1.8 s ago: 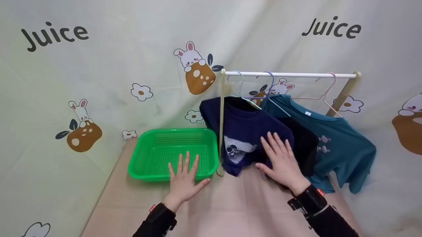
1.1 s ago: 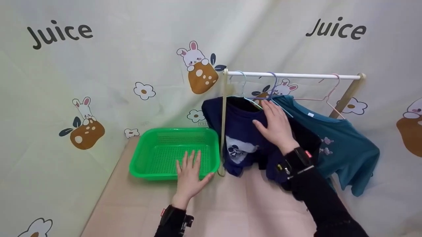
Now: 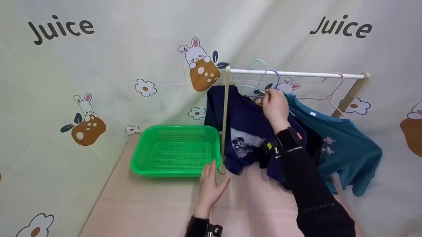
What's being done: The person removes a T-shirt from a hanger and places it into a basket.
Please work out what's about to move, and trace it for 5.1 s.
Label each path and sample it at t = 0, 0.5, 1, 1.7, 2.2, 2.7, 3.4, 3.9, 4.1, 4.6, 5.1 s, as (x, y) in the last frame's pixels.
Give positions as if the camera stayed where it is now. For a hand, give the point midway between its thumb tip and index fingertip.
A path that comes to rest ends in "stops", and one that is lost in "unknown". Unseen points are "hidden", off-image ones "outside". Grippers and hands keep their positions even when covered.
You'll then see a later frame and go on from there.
navy T-shirt: (249, 132) (259, 141) (261, 153) (258, 163) (254, 164) (251, 164) (249, 167) (251, 171) (250, 174) (253, 176) (254, 177)
light blue hanger: (256, 89) (274, 110) (272, 138) (266, 160) (265, 162) (266, 159) (259, 158) (254, 154) (252, 150) (267, 138) (278, 128)
left hand: (220, 170) (223, 169) (225, 159) (232, 157) (227, 163) (210, 162) (206, 166) (218, 174) (221, 178) (213, 182) (210, 189)
right hand: (264, 95) (276, 115) (276, 143) (271, 165) (269, 166) (276, 162) (271, 161) (266, 155) (265, 151) (281, 140) (291, 128)

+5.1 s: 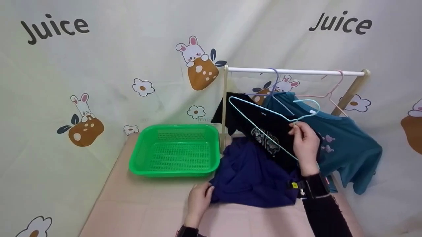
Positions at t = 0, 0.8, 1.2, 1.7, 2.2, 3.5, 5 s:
navy T-shirt: (254, 176) (253, 176) (253, 176) (253, 176) (251, 176) (227, 161) (183, 147)
light blue hanger: (277, 126) (256, 100) (247, 103) (244, 106) stops
left hand: (209, 188) (206, 187) (207, 188) (225, 187) (229, 187) (205, 146) (168, 126)
right hand: (290, 126) (259, 93) (249, 96) (248, 107) (252, 131) (278, 154) (300, 124)

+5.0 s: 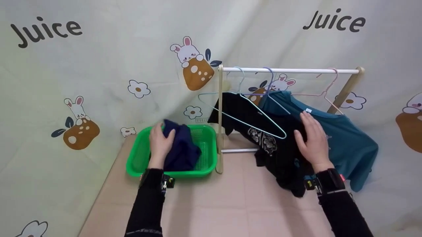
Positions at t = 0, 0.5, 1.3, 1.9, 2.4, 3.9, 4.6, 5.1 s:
black T-shirt: (272, 137) (272, 137) (272, 137) (273, 136) (275, 151) (271, 172) (264, 169) (258, 166)
dark blue hanger: (268, 95) (268, 95) (268, 95) (286, 93) (288, 120) (269, 164) (271, 158) (270, 155)
left hand: (165, 127) (180, 153) (211, 175) (223, 178) (225, 176) (231, 170) (216, 166) (208, 161)
right hand: (296, 123) (284, 108) (274, 105) (292, 104) (295, 130) (276, 167) (278, 162) (281, 159)

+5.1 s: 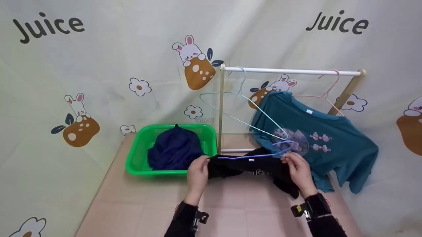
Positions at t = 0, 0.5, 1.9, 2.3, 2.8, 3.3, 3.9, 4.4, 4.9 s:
black T-shirt: (258, 166) (257, 168) (256, 173) (257, 173) (258, 174) (258, 174) (258, 174) (258, 174) (262, 175)
dark blue hanger: (270, 156) (274, 151) (255, 130) (274, 121) (298, 114) (291, 112) (284, 106) (280, 106) (280, 106)
left hand: (208, 161) (204, 163) (221, 183) (223, 182) (227, 182) (232, 181) (231, 184) (228, 186) (224, 186)
right hand: (281, 160) (284, 158) (267, 141) (290, 131) (314, 122) (306, 116) (294, 104) (292, 114) (301, 128)

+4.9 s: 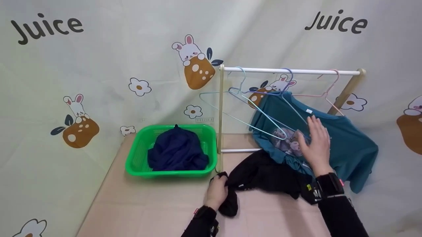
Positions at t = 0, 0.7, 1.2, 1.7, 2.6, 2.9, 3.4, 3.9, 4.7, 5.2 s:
black T-shirt: (262, 174) (247, 168) (209, 141) (170, 135) (163, 147) stops
teal T-shirt: (302, 134) (302, 134) (302, 134) (302, 134) (302, 134) (302, 134) (302, 134) (314, 137) (309, 149) (298, 153)
pink hanger: (324, 97) (324, 97) (324, 97) (324, 97) (324, 97) (324, 97) (325, 97) (324, 93) (322, 119) (319, 140)
left hand: (224, 186) (215, 147) (174, 121) (157, 117) (173, 158) (176, 160) (189, 166) (206, 171) (214, 174) (215, 175)
right hand: (301, 127) (316, 138) (323, 140) (327, 138) (329, 116) (328, 108) (322, 100) (323, 95) (324, 120) (321, 142)

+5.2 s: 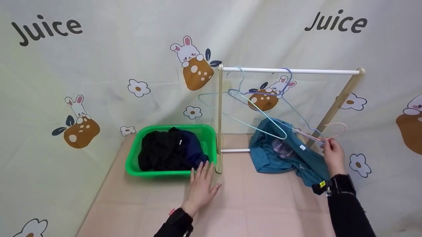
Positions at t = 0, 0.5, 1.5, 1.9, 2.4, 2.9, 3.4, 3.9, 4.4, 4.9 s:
teal T-shirt: (293, 153) (294, 162) (259, 163) (258, 165) (257, 167) (258, 170) (259, 173) stops
pink hanger: (319, 140) (303, 153) (262, 167) (261, 168) (267, 159) (258, 153) (261, 139) (293, 120) (293, 116) (275, 95)
left hand: (214, 175) (216, 176) (226, 175) (221, 175) (209, 167) (217, 176) (220, 181) (216, 180) (215, 182) (218, 183)
right hand: (321, 142) (306, 155) (263, 169) (264, 168) (282, 159) (273, 154) (280, 141) (315, 123) (307, 112) (281, 85)

